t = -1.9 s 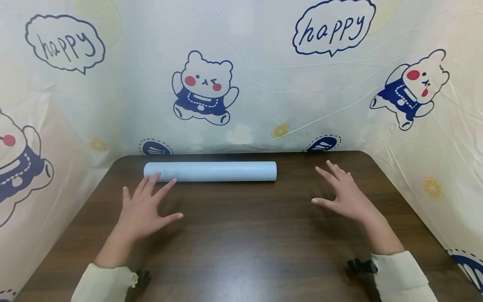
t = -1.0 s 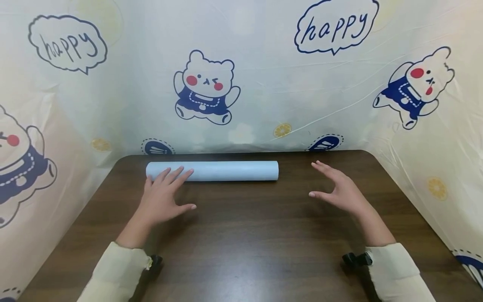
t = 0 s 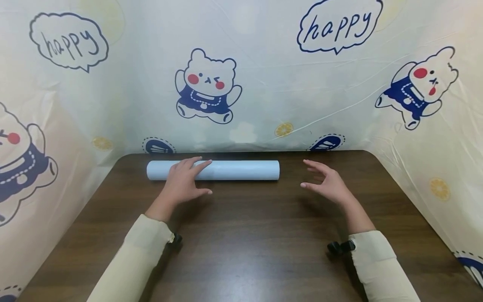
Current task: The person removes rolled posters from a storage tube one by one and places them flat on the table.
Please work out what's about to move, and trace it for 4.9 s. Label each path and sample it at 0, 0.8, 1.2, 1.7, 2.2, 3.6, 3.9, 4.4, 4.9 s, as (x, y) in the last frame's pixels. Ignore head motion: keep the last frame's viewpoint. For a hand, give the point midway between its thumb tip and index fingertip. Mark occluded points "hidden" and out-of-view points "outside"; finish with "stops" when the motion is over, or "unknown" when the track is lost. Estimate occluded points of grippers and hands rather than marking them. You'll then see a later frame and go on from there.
left hand: (204, 177) (210, 172) (212, 171) (209, 168) (206, 167) (206, 171) (207, 172) (204, 173) (202, 175)
right hand: (296, 173) (293, 169) (290, 170) (289, 171) (286, 171) (277, 167) (274, 169) (273, 174) (275, 173)

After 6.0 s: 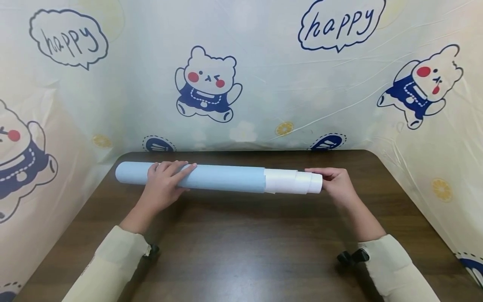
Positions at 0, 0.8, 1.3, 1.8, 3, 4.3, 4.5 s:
light blue storage tube: (191, 176) (183, 179) (174, 182) (180, 181) (186, 184) (171, 185) (169, 186)
racing driver poster with white back: (289, 181) (292, 186) (287, 187) (291, 187) stops
left hand: (184, 178) (178, 181) (173, 184) (181, 181) (187, 185) (171, 186) (169, 187)
right hand: (302, 175) (319, 180) (338, 172) (301, 182) (292, 191) (311, 189) (313, 189)

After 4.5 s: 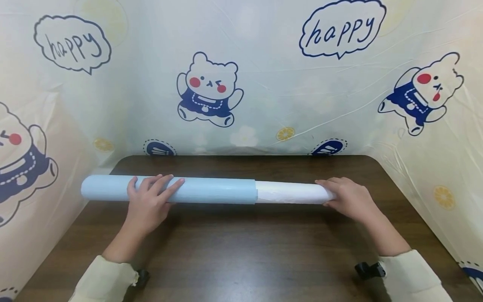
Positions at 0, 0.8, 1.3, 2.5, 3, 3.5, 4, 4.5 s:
light blue storage tube: (169, 190) (167, 191) (165, 191) (158, 193) (159, 192) (157, 193) (144, 192) (139, 193)
racing driver poster with white back: (294, 193) (300, 193) (303, 194) (313, 195) (318, 196) (323, 198) (321, 188) (319, 185)
left hand: (170, 191) (167, 192) (165, 192) (158, 194) (159, 193) (157, 195) (146, 191) (142, 188)
right hand: (314, 195) (324, 196) (330, 196) (341, 198) (347, 200) (354, 204) (362, 207) (360, 207)

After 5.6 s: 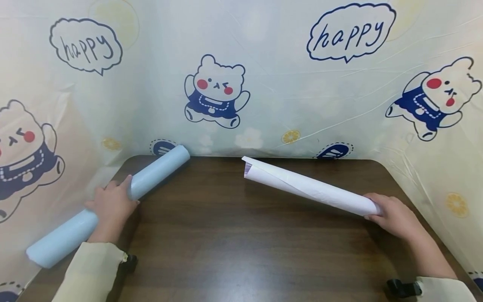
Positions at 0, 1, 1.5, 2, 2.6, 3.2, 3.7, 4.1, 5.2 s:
racing driver poster with white back: (317, 190) (312, 192) (306, 191) (294, 190) (276, 187) (236, 174) (234, 175) (241, 175) (254, 204)
left hand: (126, 188) (124, 187) (130, 182) (136, 182) (171, 184) (221, 176) (218, 167) (225, 162) (234, 181)
right hand: (359, 210) (353, 210) (347, 209) (337, 207) (320, 203) (283, 200) (265, 210) (251, 183) (257, 187)

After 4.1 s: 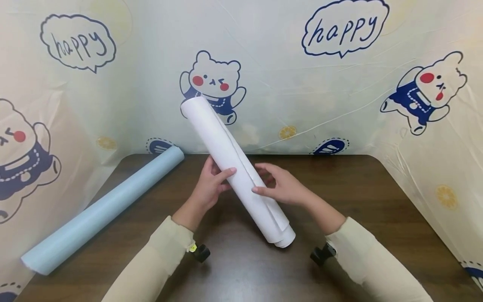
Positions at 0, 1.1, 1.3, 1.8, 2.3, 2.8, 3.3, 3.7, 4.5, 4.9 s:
racing driver poster with white back: (238, 171) (251, 199) (251, 203) (256, 212) (258, 217) (256, 219) (259, 215) (265, 214) (267, 212) (263, 212)
left hand: (221, 158) (232, 177) (233, 181) (250, 203) (247, 219) (233, 228) (219, 224) (214, 222) (197, 220) (188, 217)
right hand: (248, 179) (254, 183) (259, 184) (265, 188) (275, 189) (288, 190) (308, 189) (320, 189) (335, 192) (336, 194)

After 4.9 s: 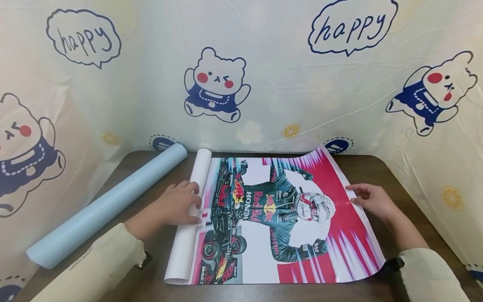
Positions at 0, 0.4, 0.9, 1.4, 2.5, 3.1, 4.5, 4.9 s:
left hand: (193, 216) (184, 212) (167, 206) (154, 211) (149, 217) (147, 221) (156, 226) (155, 228)
right hand: (342, 194) (342, 195) (346, 205) (352, 219) (367, 213) (372, 221) (364, 231) (364, 238)

